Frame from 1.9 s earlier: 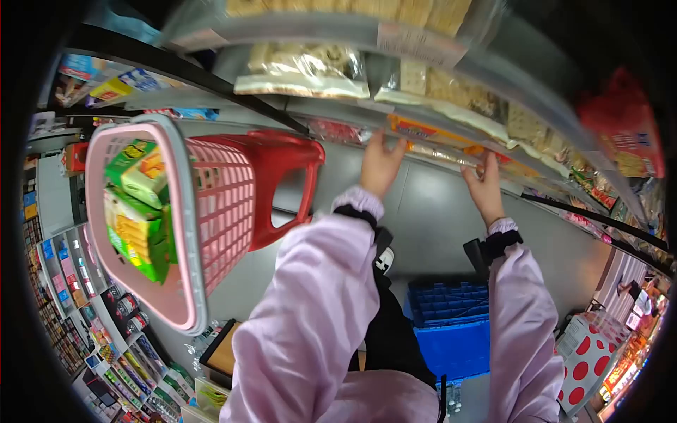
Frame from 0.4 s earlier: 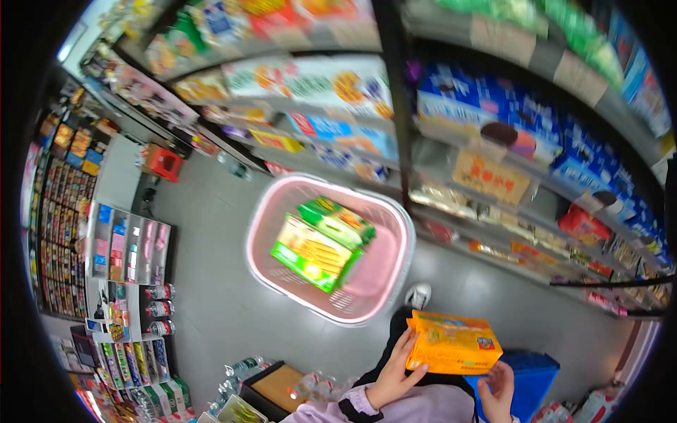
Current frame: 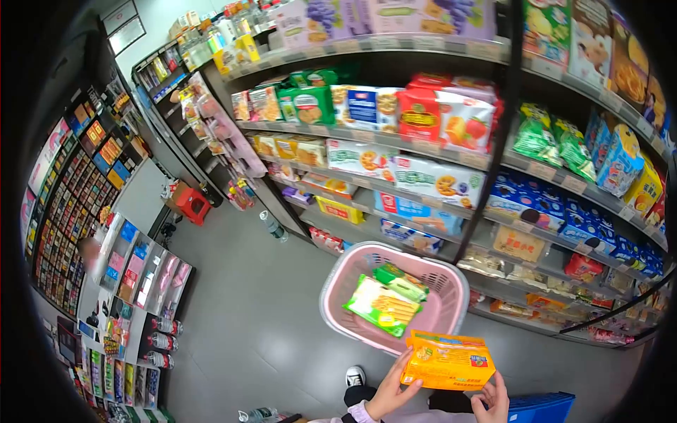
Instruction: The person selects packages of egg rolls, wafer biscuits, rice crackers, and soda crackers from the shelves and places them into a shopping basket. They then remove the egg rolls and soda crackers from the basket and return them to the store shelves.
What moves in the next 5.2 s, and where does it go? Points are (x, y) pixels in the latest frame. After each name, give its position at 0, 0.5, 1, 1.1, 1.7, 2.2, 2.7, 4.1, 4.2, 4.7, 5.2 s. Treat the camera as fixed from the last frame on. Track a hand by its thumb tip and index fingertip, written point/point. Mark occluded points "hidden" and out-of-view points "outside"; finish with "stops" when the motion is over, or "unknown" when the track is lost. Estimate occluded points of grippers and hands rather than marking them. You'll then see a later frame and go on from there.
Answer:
orange cracker package: (447, 362) (284, 311) (289, 242) (294, 240) (310, 225) (310, 216) stops
left hand: (419, 381)/(410, 352) (254, 318)/(250, 297) (267, 240)/(268, 228) (273, 235)/(276, 227) (296, 223)/(297, 215) (299, 210)/(299, 206) (297, 203)/(297, 204) (210, 266)/(218, 260) (209, 286)/(218, 280) (273, 363)/(284, 357) (422, 422)/(429, 417)
right hand: (475, 401)/(493, 373) (295, 343)/(311, 315) (287, 260)/(307, 244) (290, 253)/(310, 241) (310, 235)/(321, 225) (310, 219)/(316, 213) (308, 218)/(314, 214) (242, 288)/(248, 277) (245, 311)/(252, 300) outside/(339, 415) outside

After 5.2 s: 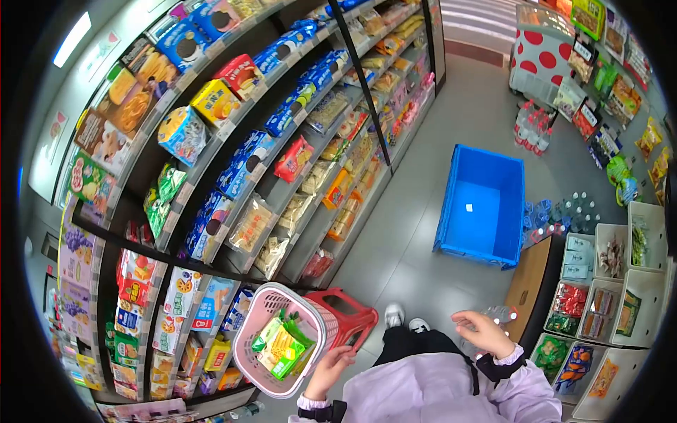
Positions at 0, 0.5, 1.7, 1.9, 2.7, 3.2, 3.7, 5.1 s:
stack of two orange cracker packages: (338, 190) (338, 190) (337, 191) (337, 190) (333, 194) (330, 196) (329, 194) (355, 200)
left hand: (347, 358)/(350, 349) (324, 272)/(327, 266) (323, 193)/(324, 194) (324, 188)/(325, 190) (321, 189)/(320, 192) (319, 194)/(318, 196) (323, 192)/(316, 192) (325, 205)/(330, 204)
right hand: (458, 330)/(455, 318) (438, 239)/(435, 231) (347, 179)/(350, 171) (345, 178)/(349, 171) (337, 178)/(340, 173) (338, 181)/(339, 177) (337, 180)/(337, 174) (367, 193)/(372, 172)

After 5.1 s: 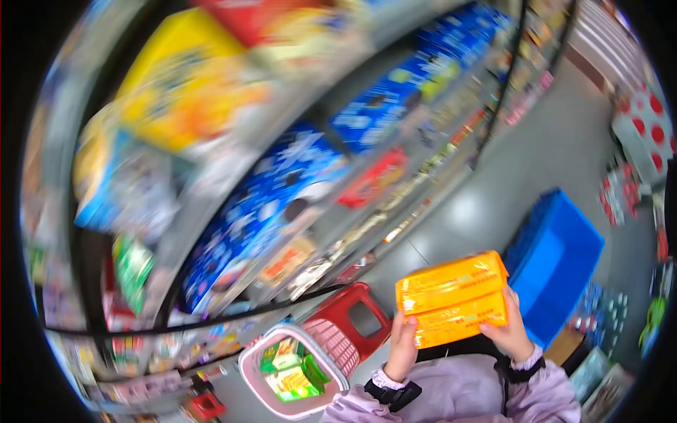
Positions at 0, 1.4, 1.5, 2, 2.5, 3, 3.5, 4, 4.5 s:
stack of two orange cracker packages: (453, 299) outside outside outside (233, 383) (240, 351) (242, 343) (243, 336) (238, 341)
right hand: (480, 328)/(499, 285) outside outside outside (238, 387)/(242, 378) (244, 352)/(246, 347) (243, 339)/(245, 333) (250, 337)/(245, 329) (239, 333)/(241, 329)

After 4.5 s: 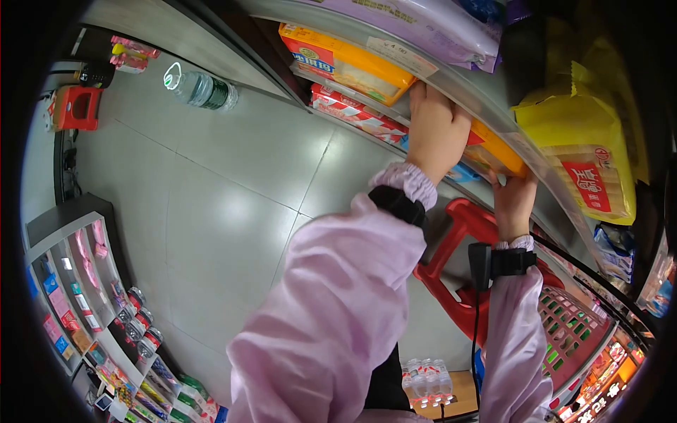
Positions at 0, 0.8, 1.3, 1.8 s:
stack of two orange cracker packages: (491, 151) (501, 178) stops

